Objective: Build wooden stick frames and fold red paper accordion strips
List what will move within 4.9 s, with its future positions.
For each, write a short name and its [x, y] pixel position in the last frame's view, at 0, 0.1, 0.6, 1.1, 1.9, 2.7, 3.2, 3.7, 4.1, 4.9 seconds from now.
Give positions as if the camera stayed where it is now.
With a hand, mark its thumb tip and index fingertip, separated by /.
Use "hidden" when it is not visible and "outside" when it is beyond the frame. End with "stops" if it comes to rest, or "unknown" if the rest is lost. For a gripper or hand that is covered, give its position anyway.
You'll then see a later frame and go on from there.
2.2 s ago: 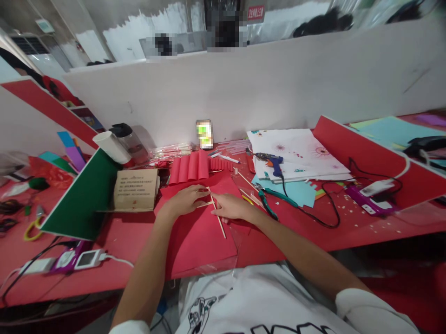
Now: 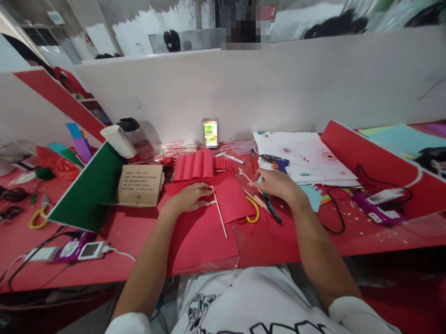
pink pen: [261, 201] [261, 201] [261, 201] [261, 201] [258, 192] [228, 188] [226, 189] [227, 188] [226, 193] [223, 198]
right hand: [251, 185]/[257, 181] [259, 191]/[267, 186] [266, 198]/[269, 191] [262, 198]/[267, 194] [253, 187]/[260, 193] [221, 196]/[222, 199] [220, 197]/[222, 201] [220, 196]/[222, 200] [219, 196]/[217, 197] [217, 205]/[218, 199]

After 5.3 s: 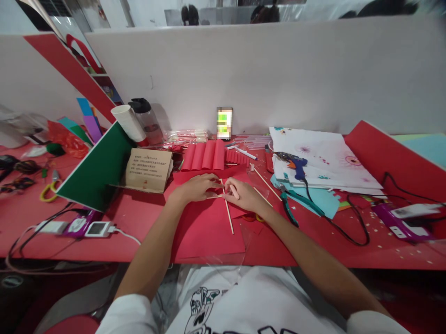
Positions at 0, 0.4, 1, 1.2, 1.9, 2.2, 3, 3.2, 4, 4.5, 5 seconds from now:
pink pen: [233, 190] [238, 182] [236, 183] [237, 182] [248, 175] [270, 161] [252, 168] [251, 169] [250, 174] [259, 164] [252, 167]
short wooden stick: [218, 181] [218, 181] [218, 181] [218, 181] [218, 181] [218, 181] hidden hidden [230, 175] stops
left hand: [216, 195]/[222, 190] [216, 195]/[223, 189] [215, 195]/[223, 188] [216, 195]/[223, 189] [217, 194]/[224, 189] [219, 193]/[224, 188] [214, 183]/[223, 183] [215, 183]/[223, 183] [232, 180]/[233, 177] [227, 175]/[228, 174] [229, 177]/[229, 177]
right hand: [224, 196]/[226, 191] [226, 187]/[229, 195] [228, 188]/[229, 192] [228, 188]/[229, 192] [235, 177]/[236, 182] [257, 160]/[254, 164] [250, 173]/[247, 166] [249, 171]/[245, 166] [234, 177]/[241, 175] [251, 160]/[245, 168] [243, 167]/[239, 173]

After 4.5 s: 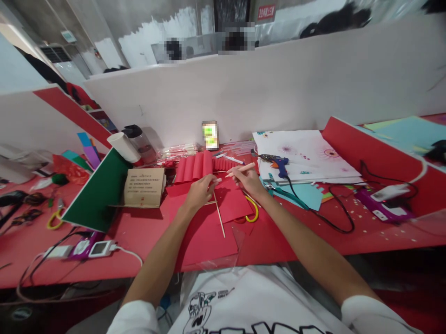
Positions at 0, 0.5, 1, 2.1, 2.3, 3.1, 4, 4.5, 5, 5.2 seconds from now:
long wooden stick: [219, 212] [219, 212] [219, 212] [223, 211] [227, 210] [232, 174] [220, 174] [220, 173] [218, 172] [216, 173]
teal-handled cutting pliers: [277, 190] [277, 190] [277, 190] [277, 190] [277, 190] [277, 190] [277, 190] [277, 190] [273, 194] [268, 185]
left hand: [216, 184]/[217, 182] [218, 185]/[218, 185] [219, 184]/[220, 182] [214, 196]/[217, 196] [213, 194]/[217, 193] [229, 193]/[229, 178] [224, 189]/[224, 173] [223, 189]/[223, 172] [223, 187]/[220, 170] [222, 185]/[220, 170]
right hand: [232, 168]/[230, 175] [226, 174]/[225, 180] [224, 175]/[223, 184] [235, 183]/[231, 184] [235, 182]/[229, 183] [231, 172]/[232, 175] [253, 180]/[252, 179] [266, 200]/[268, 184] [271, 194]/[268, 188] [261, 178]/[260, 172]

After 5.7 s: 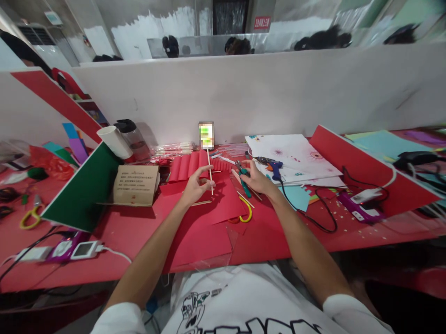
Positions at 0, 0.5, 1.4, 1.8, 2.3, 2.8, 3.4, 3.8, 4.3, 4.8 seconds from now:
long wooden stick: [210, 172] [210, 172] [210, 171] [213, 171] [215, 173] [216, 173] stops
teal-handled cutting pliers: [244, 177] [246, 176] [234, 174] [230, 183] stops
left hand: [215, 182]/[213, 167] [215, 181]/[213, 167] [214, 181]/[212, 166] [217, 185]/[218, 170] [218, 186]/[219, 172] [218, 188]/[220, 174] stops
right hand: [241, 174]/[241, 164] [242, 172]/[238, 169] [229, 178]/[228, 180] [226, 189]/[224, 183] [226, 189]/[226, 186] [226, 190]/[224, 184] [226, 191]/[223, 185] [228, 191]/[224, 187] stops

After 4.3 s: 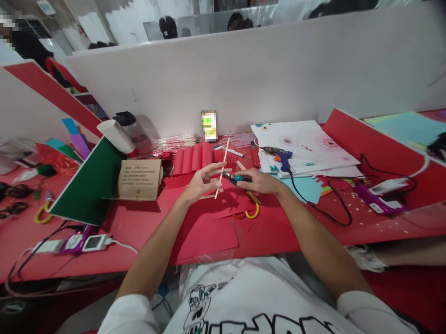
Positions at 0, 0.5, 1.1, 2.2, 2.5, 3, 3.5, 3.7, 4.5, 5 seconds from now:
long wooden stick: [222, 168] [222, 168] [220, 167] [216, 167] [212, 163] [212, 167] [222, 177] [222, 175] [209, 179] [215, 183]
teal-handled cutting pliers: [239, 178] [238, 178] [235, 180] [227, 178] [229, 176] [242, 163] [243, 171] [243, 168] [251, 174] [251, 174]
left hand: [222, 185]/[225, 163] [223, 184]/[226, 163] [222, 181]/[225, 166] [216, 181]/[222, 167] [213, 178]/[217, 162] [215, 177]/[219, 162] [223, 183]/[226, 174] [223, 182]/[226, 174] [214, 172]/[211, 168] [212, 178]/[216, 174]
right hand: [234, 185]/[229, 183] [233, 185]/[228, 183] [229, 185]/[228, 181] [221, 182]/[227, 181] [223, 180]/[228, 178] [240, 168]/[246, 159] [243, 175]/[245, 166] [240, 170]/[238, 160] [236, 169]/[230, 164] [216, 190]/[213, 193]

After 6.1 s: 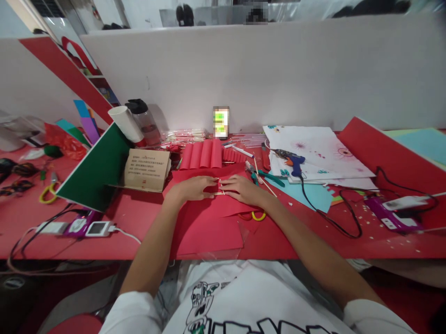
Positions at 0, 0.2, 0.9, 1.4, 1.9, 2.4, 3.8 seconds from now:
left hand: [215, 197]/[219, 188] [214, 191]/[221, 185] [209, 190]/[220, 183] [204, 183]/[208, 185] [206, 188]/[211, 186] [210, 188]/[213, 186] [218, 194]/[211, 191]

